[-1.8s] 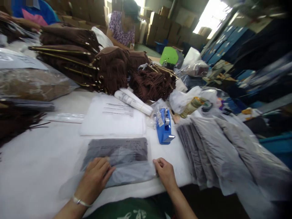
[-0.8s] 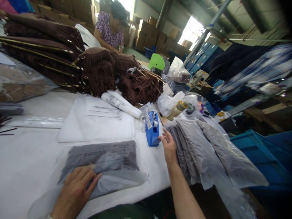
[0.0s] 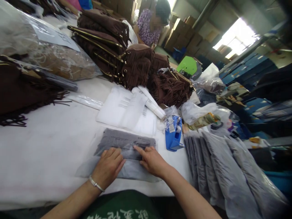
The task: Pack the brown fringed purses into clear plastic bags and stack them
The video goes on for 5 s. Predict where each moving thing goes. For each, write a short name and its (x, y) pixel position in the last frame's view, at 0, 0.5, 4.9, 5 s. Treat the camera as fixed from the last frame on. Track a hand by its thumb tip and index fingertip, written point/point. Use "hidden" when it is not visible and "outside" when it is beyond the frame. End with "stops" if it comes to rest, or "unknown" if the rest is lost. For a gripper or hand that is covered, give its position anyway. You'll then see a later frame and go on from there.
left hand: (124, 160)/(122, 161) (124, 160)/(122, 161) outside outside
right hand: (141, 163)/(135, 146) (144, 163)/(144, 163) unknown

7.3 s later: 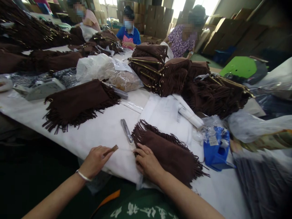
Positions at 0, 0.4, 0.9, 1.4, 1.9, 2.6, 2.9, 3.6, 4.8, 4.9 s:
brown paper hang tag: (113, 149) (117, 160) (153, 145) hidden hidden hidden hidden hidden (155, 165) (155, 166)
plastic-wrapped purse strap: (126, 131) (126, 131) (127, 137) (123, 188) (145, 164) (151, 176) (151, 176) (151, 176) hidden hidden
left hand: (113, 153)/(114, 152) (118, 165)/(117, 165) (122, 132)/(127, 131) (130, 183)/(129, 187) (161, 179)/(162, 186) (135, 144)/(143, 147) (141, 136)/(147, 137) (167, 179)/(179, 171) (183, 196)/(188, 191) unknown
right hand: (137, 165)/(134, 163) (131, 170)/(128, 150) (148, 148)/(148, 145) (151, 168)/(150, 149) (153, 180)/(149, 155) (162, 169)/(151, 154) (160, 177)/(149, 163) (199, 198)/(186, 188) (180, 170)/(181, 156) (190, 173)/(183, 161)

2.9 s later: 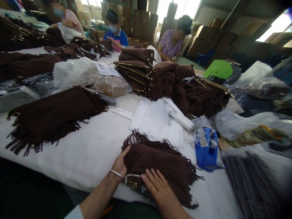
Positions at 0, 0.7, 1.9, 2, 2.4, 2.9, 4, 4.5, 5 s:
left hand: (132, 147)/(139, 147) (162, 193)/(174, 182) (179, 211)/(185, 204) unknown
right hand: (155, 191)/(142, 178) (196, 212)/(183, 201) (175, 181)/(175, 164) (185, 184)/(177, 170) (200, 160)/(189, 165) (184, 144)/(177, 148) (162, 143)/(165, 145) (167, 183)/(163, 166) (187, 148)/(186, 160)

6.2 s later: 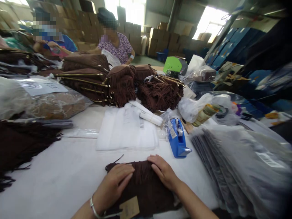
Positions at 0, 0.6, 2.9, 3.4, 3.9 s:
left hand: (127, 175)/(132, 170) (113, 158)/(112, 161) unknown
right hand: (154, 165)/(149, 158) (150, 180)/(144, 170) unknown

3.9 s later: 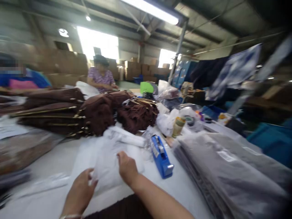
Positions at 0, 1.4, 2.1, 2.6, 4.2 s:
brown fringed purse: (120, 211) (120, 211) (120, 211) outside outside
clear plastic bag: (109, 161) (116, 163) (112, 177) (112, 198) outside
right hand: (119, 159)/(118, 158) (150, 170)/(148, 164) (147, 189)/(145, 183) (152, 200)/(150, 190) outside

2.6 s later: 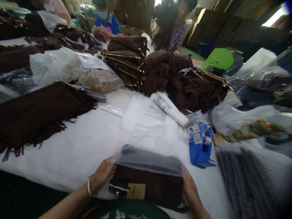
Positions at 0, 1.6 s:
brown fringed purse: (147, 178) (147, 186)
clear plastic bag: (150, 143) (147, 182)
left hand: (121, 159)/(127, 159) (102, 209)/(107, 201)
right hand: (180, 168)/(178, 160) outside

